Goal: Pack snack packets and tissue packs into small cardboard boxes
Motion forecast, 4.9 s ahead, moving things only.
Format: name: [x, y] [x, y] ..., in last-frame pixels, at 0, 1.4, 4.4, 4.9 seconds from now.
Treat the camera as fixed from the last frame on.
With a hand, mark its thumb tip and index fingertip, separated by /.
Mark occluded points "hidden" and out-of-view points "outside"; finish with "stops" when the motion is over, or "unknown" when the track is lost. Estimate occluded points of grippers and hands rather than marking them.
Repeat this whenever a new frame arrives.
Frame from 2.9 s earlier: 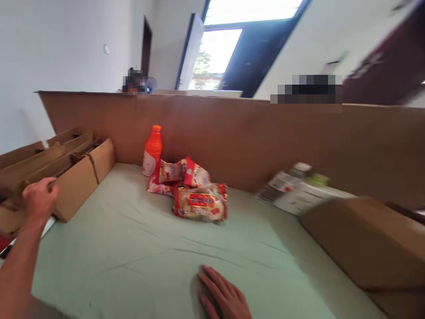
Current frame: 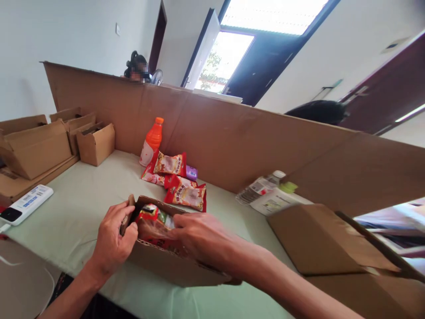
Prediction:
small cardboard box: [174, 254] [188, 226] [308, 217] [297, 216]
large rice cracker packet: [156, 226] [174, 225] hidden hidden
left hand: [130, 221]/[136, 209] [146, 227]/[143, 200] [156, 246]/[162, 240] [113, 174]/[113, 161]
right hand: [178, 236]/[180, 247] [216, 266]/[215, 235] [304, 217]/[323, 209] unknown

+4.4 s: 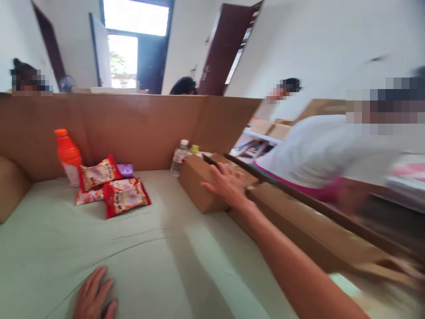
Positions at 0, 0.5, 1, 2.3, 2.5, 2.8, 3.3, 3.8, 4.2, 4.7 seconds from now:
small cardboard box: [11, 188] [11, 188] [5, 195] [94, 280] [94, 281] [104, 275] [107, 279] [107, 273] [101, 282] [106, 280]
red-edged snack packet: [126, 197] [126, 197] [126, 197] [126, 197] [126, 197] [126, 197] [126, 203] [166, 149] [81, 286] [91, 277]
left hand: [111, 300]/[116, 285] [15, 244]/[9, 226] outside outside outside outside outside outside outside outside

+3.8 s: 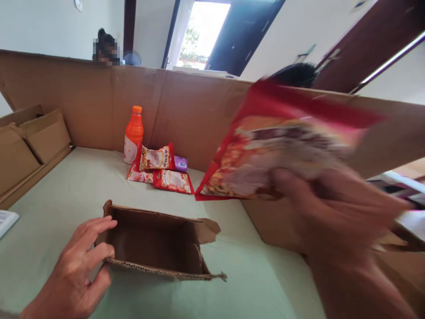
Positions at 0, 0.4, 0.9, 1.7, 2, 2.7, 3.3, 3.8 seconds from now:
small cardboard box: [158, 244] [150, 251] [155, 251] [160, 236] [160, 239] [158, 244] [180, 241] [391, 310]
red-edged snack packet: [282, 146] [146, 245] [151, 241] [151, 241] [151, 241] hidden hidden hidden
left hand: [101, 261]/[112, 262] [97, 268]/[108, 273] [99, 264]/[113, 270] [114, 263]/[121, 263] [123, 255]/[126, 237] [119, 239]/[130, 226] [126, 237]/[132, 216] [152, 255]/[157, 245]
right hand: [219, 212]/[214, 210] [173, 253]/[177, 266] [186, 237]/[177, 241] [198, 229]/[185, 219] [176, 237]/[164, 224] [181, 292]/[173, 238] [205, 277]/[187, 231] outside/[420, 313]

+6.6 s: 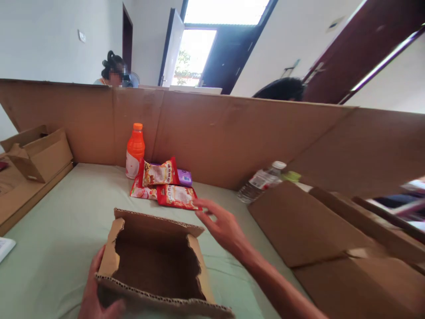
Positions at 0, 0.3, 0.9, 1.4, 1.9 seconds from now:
small cardboard box: [158, 261] [158, 259] [160, 283] [167, 307] [163, 287]
red-edged snack packet: [159, 173] [154, 174] [195, 190] [151, 265] [152, 289]
left hand: [122, 299]/[106, 249] [130, 306]/[106, 247] [126, 314]/[132, 276] [126, 298]/[127, 293] [113, 306]/[122, 297]
right hand: [198, 209]/[190, 204] [162, 171]/[155, 169] [210, 188]/[224, 203] [183, 260]/[186, 276] [209, 268]/[197, 262]

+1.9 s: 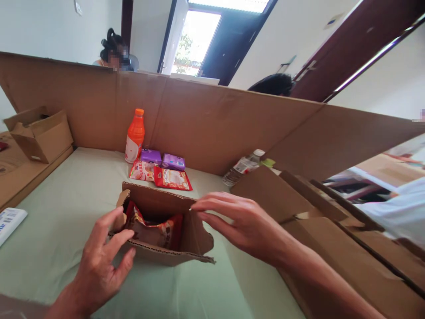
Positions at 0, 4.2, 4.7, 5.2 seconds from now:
small cardboard box: [163, 227] [311, 245] stops
small cardboard box: [42, 135] [147, 223] [146, 231] [159, 223]
red and white snack packet: [173, 179] [173, 179] [168, 176] [235, 158]
left hand: [125, 243]/[133, 235] [120, 246]/[99, 214] [119, 250]/[122, 227] [97, 245]/[95, 212]
right hand: [196, 213]/[187, 213] [190, 232]/[178, 224] [169, 171]/[169, 166] [226, 166]/[229, 163]

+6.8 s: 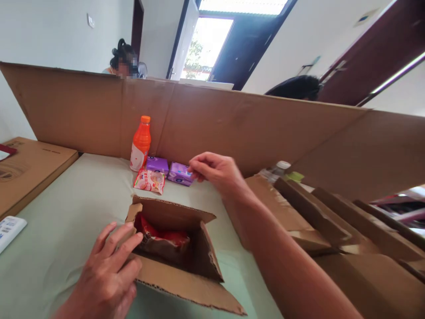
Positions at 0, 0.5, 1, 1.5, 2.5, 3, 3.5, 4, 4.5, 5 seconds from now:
small cardboard box: [174, 248] [174, 249] [174, 250] [176, 251] [177, 243] [165, 238] [323, 315] outside stops
pink snack packet: [150, 181] [151, 182] [215, 194] [171, 255] hidden hidden hidden hidden hidden hidden
right hand: [183, 169]/[184, 175] [155, 175]/[156, 178] [235, 194]/[248, 196] [192, 245]/[179, 230] [211, 245]/[211, 215] [182, 268]/[166, 218] outside/[363, 300] [291, 317]/[299, 288] outside/[203, 296] outside/[205, 301]

